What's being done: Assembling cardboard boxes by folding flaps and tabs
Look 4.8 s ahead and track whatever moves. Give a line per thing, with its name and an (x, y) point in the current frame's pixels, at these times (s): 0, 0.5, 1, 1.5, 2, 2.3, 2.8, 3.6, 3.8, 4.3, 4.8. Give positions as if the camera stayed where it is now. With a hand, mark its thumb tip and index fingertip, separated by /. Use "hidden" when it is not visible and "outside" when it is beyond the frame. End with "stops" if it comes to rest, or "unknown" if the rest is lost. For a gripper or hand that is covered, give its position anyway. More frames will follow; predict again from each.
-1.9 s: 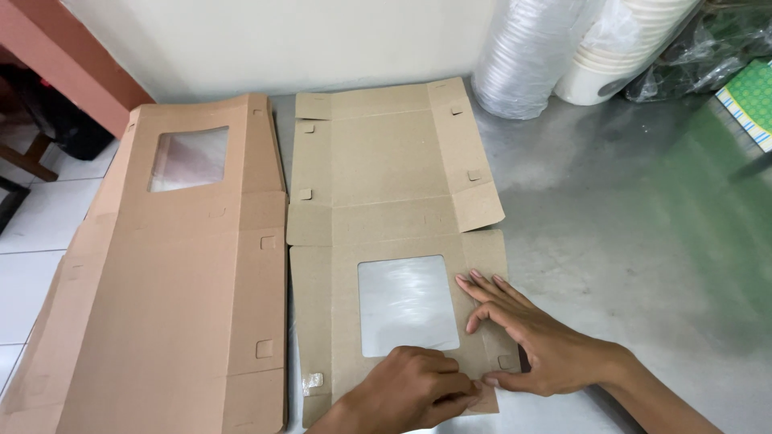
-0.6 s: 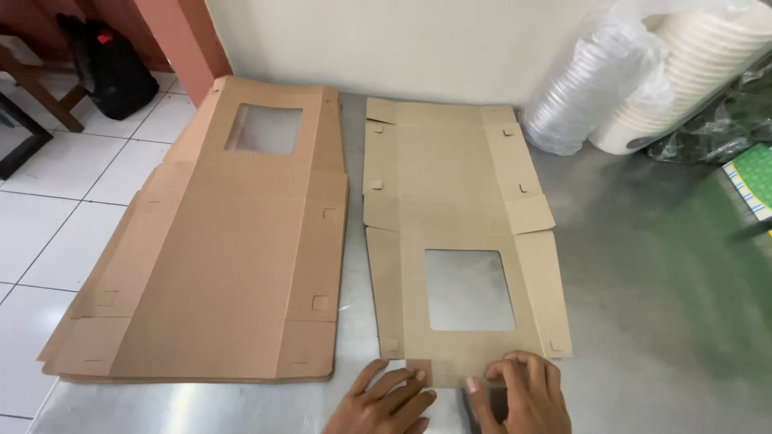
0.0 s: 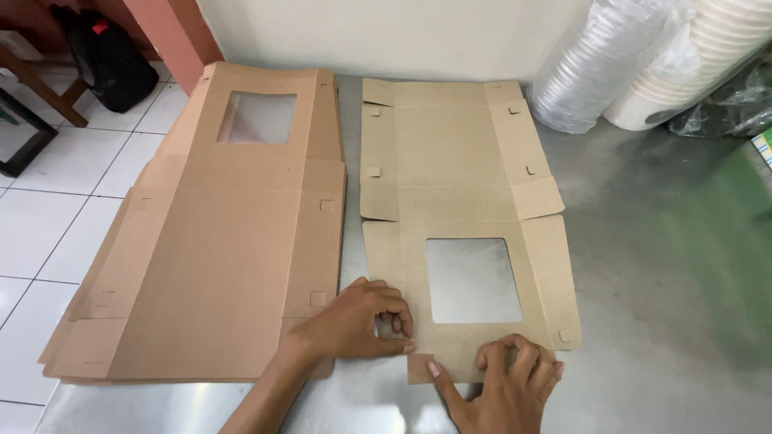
brown cardboard box blank with window: (458, 207) (458, 207) (460, 206) (459, 206) (458, 205) (458, 206) (459, 209) (466, 210) (474, 211) (461, 206) (460, 205)
left hand: (411, 349)/(405, 340) (414, 359)/(408, 340) (414, 382)/(410, 338) (413, 358)/(411, 337) (412, 377)/(413, 336) (412, 359)/(411, 336) (412, 372)/(416, 337) (394, 382)/(400, 369) (408, 361)/(401, 354) (400, 340)/(397, 319) (487, 365)/(485, 322)
right hand: (433, 366)/(486, 373) (432, 366)/(481, 371) (430, 366)/(480, 371) (429, 364)/(478, 369) (431, 365)/(477, 370) (428, 363)/(477, 368) (432, 364)/(478, 370) (562, 370)/(549, 372) (571, 360)/(559, 355) (549, 326)/(550, 311) (535, 326)/(551, 312)

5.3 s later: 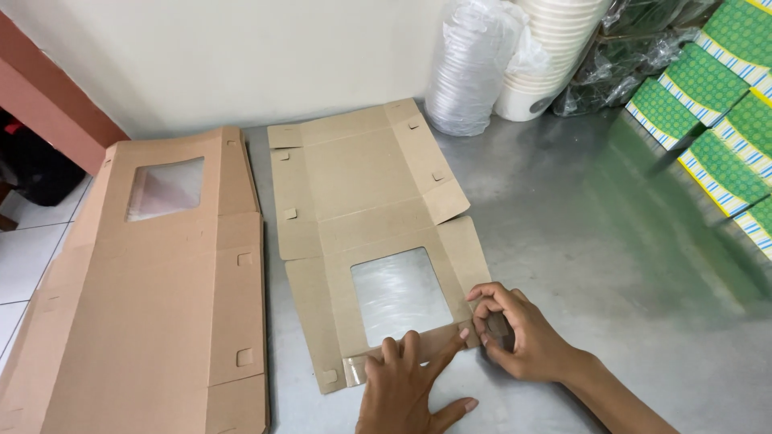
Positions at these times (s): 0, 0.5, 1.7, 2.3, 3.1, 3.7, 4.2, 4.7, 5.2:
left hand: (477, 403)/(466, 328) (481, 420)/(463, 327) (419, 360)/(463, 332) (423, 353)/(463, 331) (420, 356)/(461, 332) (391, 312)/(390, 341) (319, 296)/(361, 310) (344, 360)/(337, 358) (352, 378)/(343, 352)
right hand: (487, 338)/(468, 304) (477, 318)/(459, 279) (476, 325)/(453, 272) (477, 335)/(452, 269) (475, 335)/(450, 270) (448, 329)/(443, 332) (389, 381)/(368, 367) (380, 381)/(360, 363) (379, 380)/(362, 362)

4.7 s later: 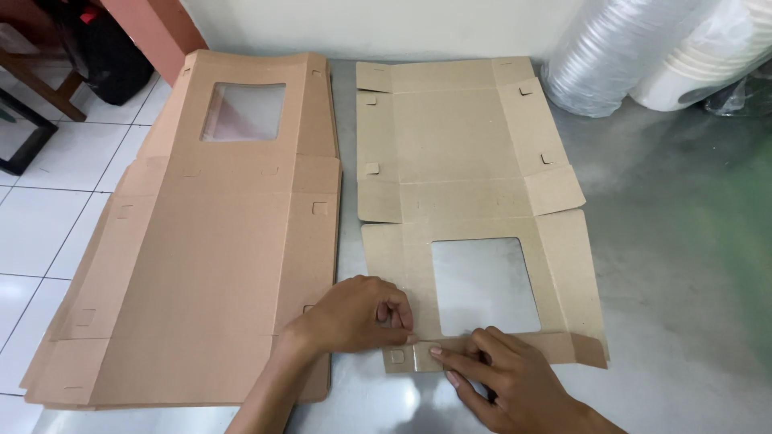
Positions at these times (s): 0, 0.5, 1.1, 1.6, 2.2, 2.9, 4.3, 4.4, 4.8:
brown cardboard box blank with window: (467, 205) (466, 204) (466, 203) (467, 203) (466, 203) (471, 205) (476, 221) (481, 222) (483, 219)
left hand: (412, 341)/(404, 337) (416, 362)/(409, 331) (410, 345)/(408, 331) (414, 345)/(408, 329) (413, 362)/(408, 330) (436, 383)/(411, 327) (404, 394)/(429, 381) (409, 383)/(427, 380) (455, 422)/(456, 386)
right hand: (449, 374)/(432, 351) (449, 374)/(433, 350) (449, 372)/(432, 347) (450, 371)/(433, 346) (449, 371)/(434, 346) (471, 372)/(448, 344) (618, 352)/(592, 370) (615, 345)/(598, 368) (622, 316)/(592, 335)

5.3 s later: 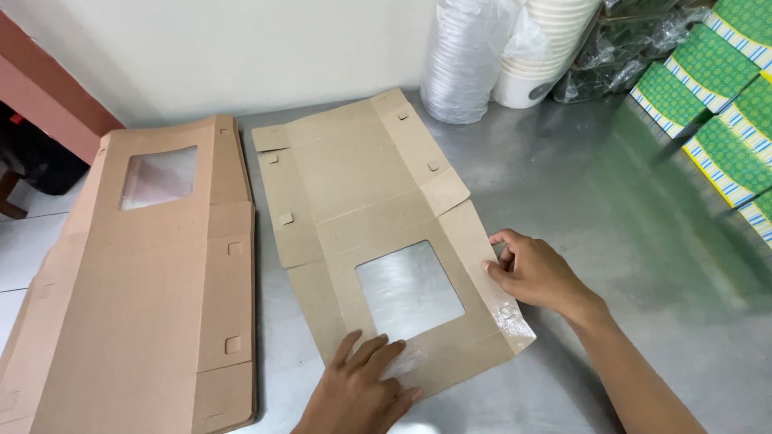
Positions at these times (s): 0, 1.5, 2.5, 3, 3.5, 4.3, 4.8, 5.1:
left hand: (423, 396)/(392, 391) (458, 335)/(435, 317) (447, 340)/(422, 265) (446, 347)/(419, 273) (445, 355)/(420, 272) (448, 360)/(418, 272) stops
right hand: (487, 266)/(488, 252) (510, 347)/(473, 281) (428, 236)/(465, 180) (438, 287)/(474, 209) (453, 339)/(485, 248) (436, 253)/(474, 194) (434, 252)/(470, 191) (446, 292)/(473, 223)

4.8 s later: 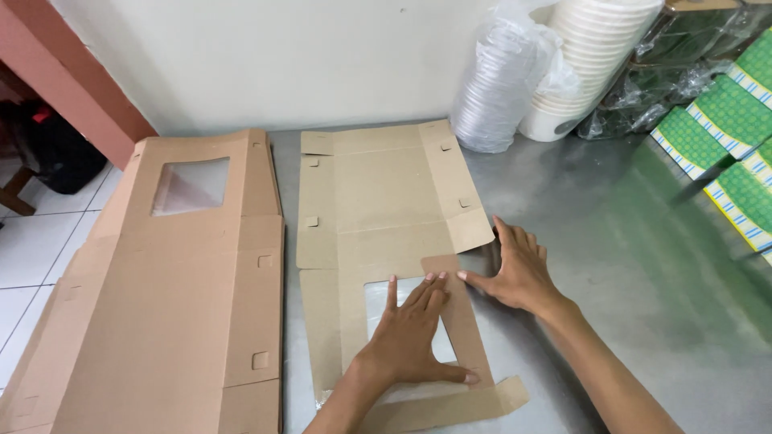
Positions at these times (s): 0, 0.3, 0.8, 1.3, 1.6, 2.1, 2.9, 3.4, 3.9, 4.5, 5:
left hand: (477, 385)/(445, 293) (480, 387)/(446, 297) (479, 386)/(445, 289) (476, 387)/(449, 298) (447, 342)/(422, 259) (334, 279)/(306, 290) (373, 362)/(368, 298) (343, 417)/(351, 293) (333, 282)/(330, 295) (347, 305)/(330, 316) (349, 355)/(331, 364)
right hand: (460, 275)/(496, 217) (472, 316)/(500, 249) (485, 374)/(504, 288) (467, 292)/(486, 245) (454, 259)/(451, 227) (424, 298)/(420, 290) (384, 333)/(371, 294) (382, 332)/(373, 302) stops

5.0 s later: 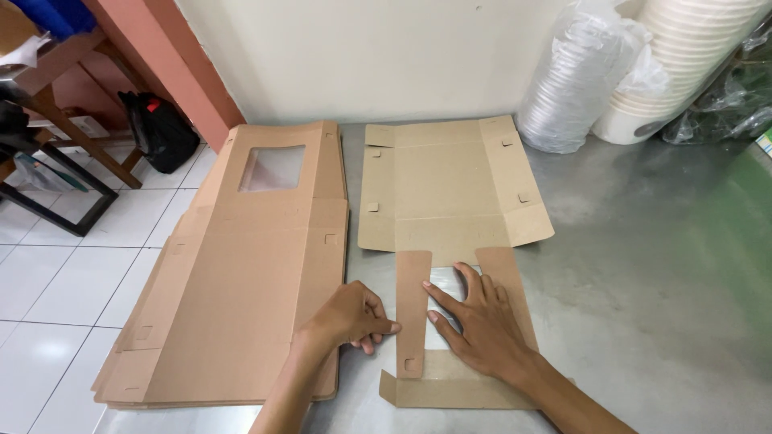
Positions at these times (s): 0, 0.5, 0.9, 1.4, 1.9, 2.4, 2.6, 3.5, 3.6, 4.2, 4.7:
brown cardboard box blank with window: (450, 237) (450, 236) (450, 235) (451, 237) (454, 237) (455, 236) (453, 238) (475, 289) (495, 317) (450, 294) (452, 312)
left hand: (400, 329)/(383, 334) (402, 361)/(384, 362) (403, 297)/(388, 307) (400, 261)/(388, 276) (404, 337)/(389, 329) (395, 311)/(423, 276) (383, 291)/(417, 276) (312, 226)/(298, 188) (281, 225)/(266, 131) (365, 235)/(329, 207) (501, 280)/(487, 235)
right hand: (432, 314)/(424, 284) (431, 314)/(423, 287) (434, 316)/(417, 292) (435, 316)/(418, 292) (436, 317)/(420, 292) (535, 298)/(493, 293) (572, 297)/(520, 270) (695, 210)/(665, 181) (760, 199)/(714, 178) (532, 220)/(523, 231) (525, 246)/(525, 245)

